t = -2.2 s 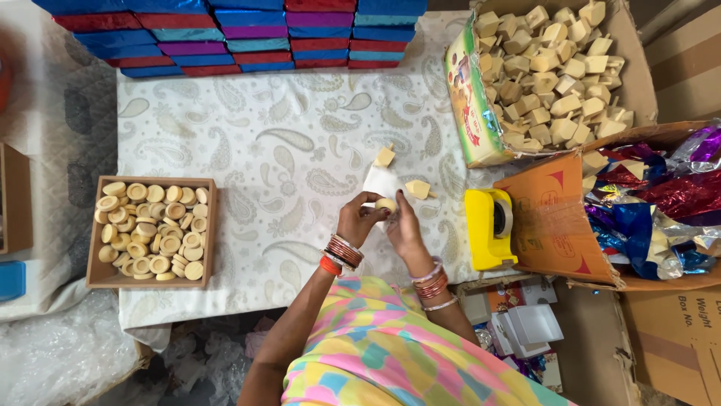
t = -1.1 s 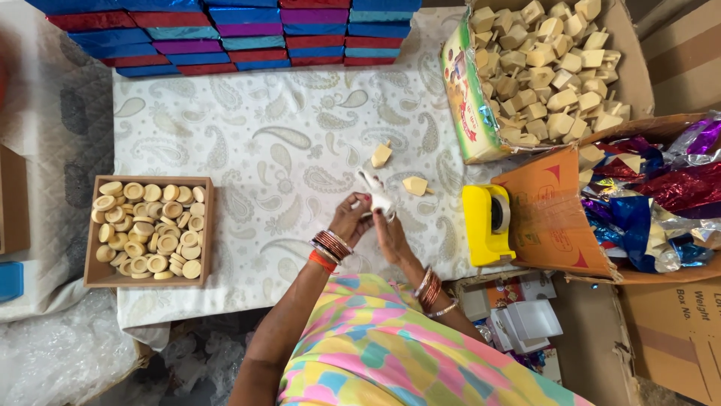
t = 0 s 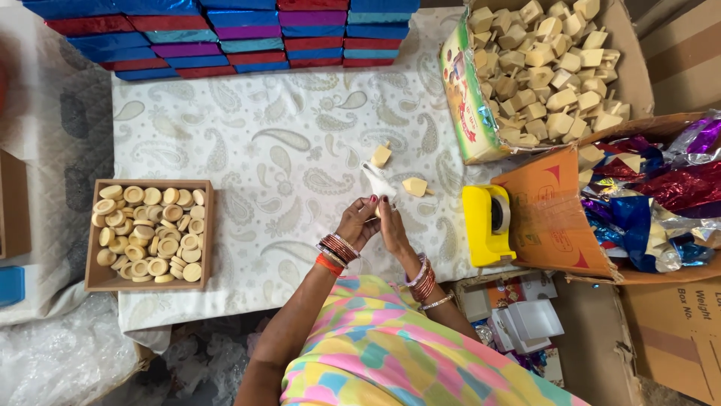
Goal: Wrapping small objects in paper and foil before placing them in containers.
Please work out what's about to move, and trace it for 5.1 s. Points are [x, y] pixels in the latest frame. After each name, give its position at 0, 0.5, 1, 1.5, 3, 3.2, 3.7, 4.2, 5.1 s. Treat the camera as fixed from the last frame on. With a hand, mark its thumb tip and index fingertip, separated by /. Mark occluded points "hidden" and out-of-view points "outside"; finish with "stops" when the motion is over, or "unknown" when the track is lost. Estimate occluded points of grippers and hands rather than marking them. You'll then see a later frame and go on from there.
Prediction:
small white cloth: [380, 184] [373, 185] [382, 189] [383, 212] [400, 192] [366, 212] [367, 201] stops
round wooden disc: [377, 210] [380, 213] [361, 200] [364, 202] [369, 203] hidden hidden hidden hidden
left hand: [372, 199]/[374, 203] [373, 205]/[376, 206] [353, 195]/[362, 194] [355, 194]/[364, 204] [367, 213]/[368, 194] [371, 220]/[370, 203] [364, 216]/[366, 195] [372, 214]/[372, 198] [368, 215]/[367, 210]
right hand: [385, 201]/[369, 204] [387, 194]/[370, 204] [392, 206]/[388, 203] [379, 221]/[374, 207] [402, 209]/[397, 217] [368, 221]/[366, 198] [367, 216]/[365, 194] [377, 202]/[376, 181] [368, 211]/[368, 184]

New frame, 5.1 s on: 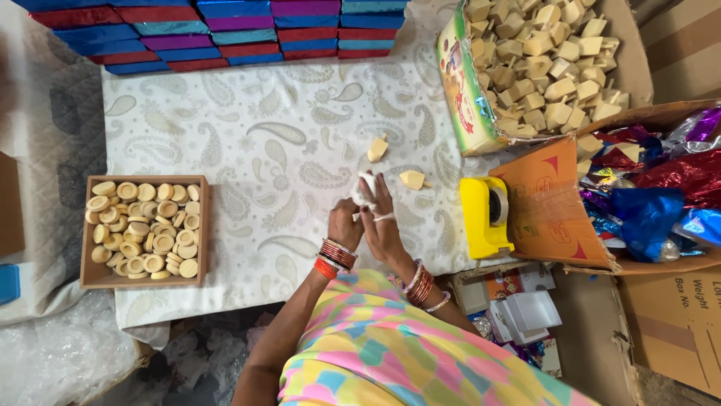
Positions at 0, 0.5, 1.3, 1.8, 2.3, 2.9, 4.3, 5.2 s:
small white cloth: [365, 192] [369, 187] [373, 185] [370, 191] [391, 224] [393, 217] [380, 191] [373, 199]
round wooden disc: hidden hidden [375, 204] [375, 212] [323, 202] stops
left hand: [364, 211]/[363, 206] [368, 210]/[369, 201] [374, 211]/[373, 199] [376, 219]/[375, 208] [324, 211]/[322, 199] [360, 225]/[353, 221] [379, 212]/[372, 189] [374, 206]/[365, 182]
right hand: [363, 207]/[363, 180] [371, 199]/[368, 175] [388, 186]/[372, 187] [385, 190]/[366, 190] [404, 207]/[393, 206] [400, 218]/[401, 230] [386, 199]/[376, 196] [372, 207]/[377, 183]

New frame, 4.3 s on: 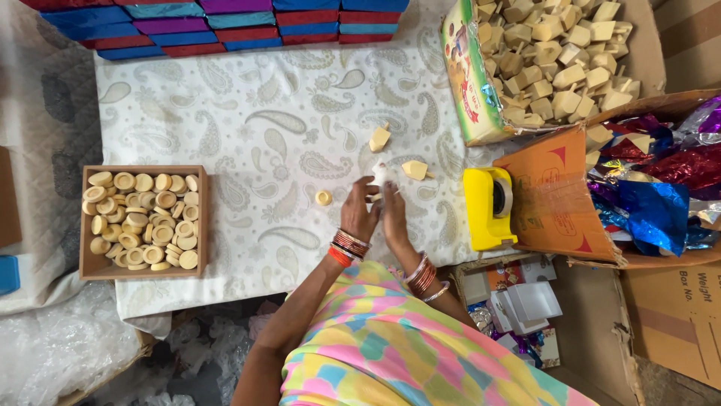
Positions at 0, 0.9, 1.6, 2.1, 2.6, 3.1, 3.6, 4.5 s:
small white cloth: [380, 180] [372, 188] [377, 181] [380, 184] [375, 185] [387, 205] [381, 194] [380, 216]
round wooden disc: hidden hidden [384, 199] [381, 199] [382, 197] [359, 193] [367, 188] [371, 200]
left hand: [378, 202]/[371, 178] [373, 196]/[364, 171] [384, 202]/[376, 176] [383, 203]/[378, 179] [385, 201]/[370, 173] [349, 193]/[356, 181] [365, 193]/[367, 181] [369, 198]/[373, 191]
right hand: [386, 188]/[375, 185] [372, 197]/[377, 172] [395, 182]/[373, 182] [394, 182]/[379, 178] [390, 180]/[364, 189] [398, 193]/[390, 189] [373, 202]/[370, 191] [381, 211]/[375, 204]

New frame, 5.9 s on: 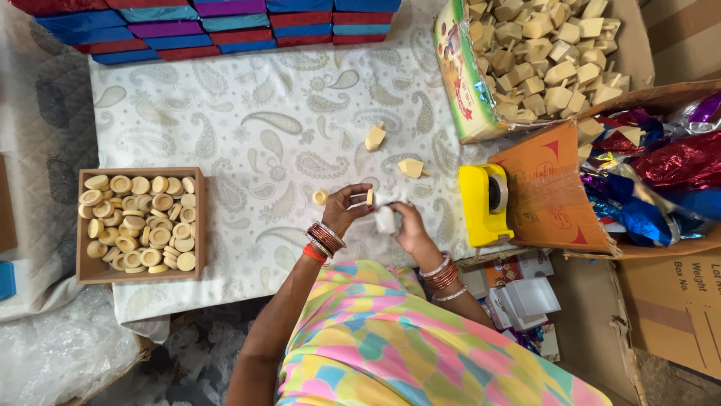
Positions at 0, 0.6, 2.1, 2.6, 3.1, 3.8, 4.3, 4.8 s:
small white cloth: [385, 215] [372, 196] [377, 186] [377, 190] [372, 185] [384, 183] stops
right hand: [393, 203]/[386, 198] [369, 206]/[376, 179] [388, 184]/[370, 179] [388, 186]/[369, 183] [385, 183]/[367, 179] [384, 191]/[377, 177] [384, 187]/[376, 175] [382, 189]/[369, 188]

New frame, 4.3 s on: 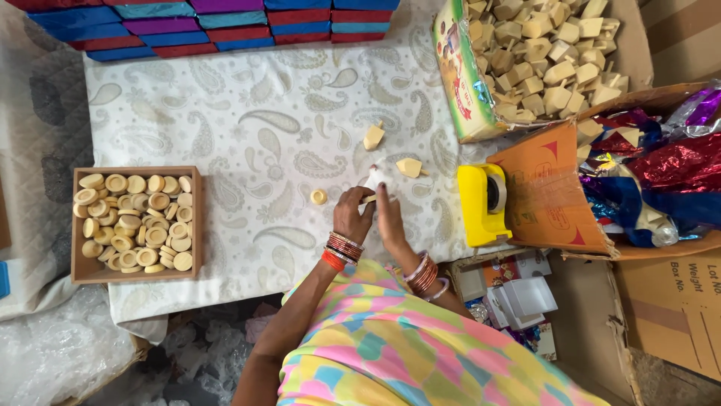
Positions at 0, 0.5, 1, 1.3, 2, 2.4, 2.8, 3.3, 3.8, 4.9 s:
small white cloth: [375, 180] [380, 179] [378, 180] [378, 181] [372, 187] [372, 186] [371, 185] [371, 187] [368, 196] [383, 181]
left hand: [372, 200]/[369, 194] [371, 200]/[369, 192] [373, 199]/[368, 191] [373, 198]/[368, 192] [364, 194]/[365, 185] [369, 206]/[370, 196] [372, 205]/[373, 201] [367, 205]/[367, 197] [358, 186]/[352, 184] [374, 202]/[375, 197]
right hand: [381, 186]/[373, 175] [379, 188]/[366, 187] [379, 189]/[372, 172] [378, 189]/[367, 190] [382, 190]/[366, 193] [396, 184]/[372, 178] [400, 185]/[371, 177] [402, 181]/[373, 164] [398, 193]/[367, 177] [393, 191]/[373, 189]

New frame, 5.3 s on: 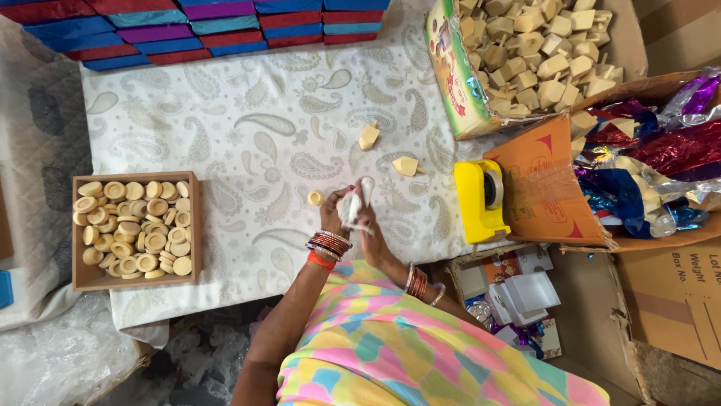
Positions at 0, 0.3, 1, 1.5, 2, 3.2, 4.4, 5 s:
small white cloth: [354, 205] [370, 185] [348, 202] [350, 199] [353, 195] [496, 180] stops
round wooden disc: hidden hidden hidden hidden hidden [334, 199] [361, 194] [361, 194]
left hand: [352, 197]/[351, 189] [360, 201]/[358, 195] [344, 190]/[348, 186] [344, 185]/[353, 184] [344, 190]/[352, 186] [311, 205]/[311, 190] [331, 215]/[323, 189] [329, 246]/[330, 203]
right hand: [360, 218]/[361, 188] [370, 205]/[366, 198] [359, 222]/[356, 187] [354, 223]/[355, 188] [354, 221]/[357, 185] [429, 192]/[458, 173] [408, 236]/[421, 216] [398, 247]/[398, 235]

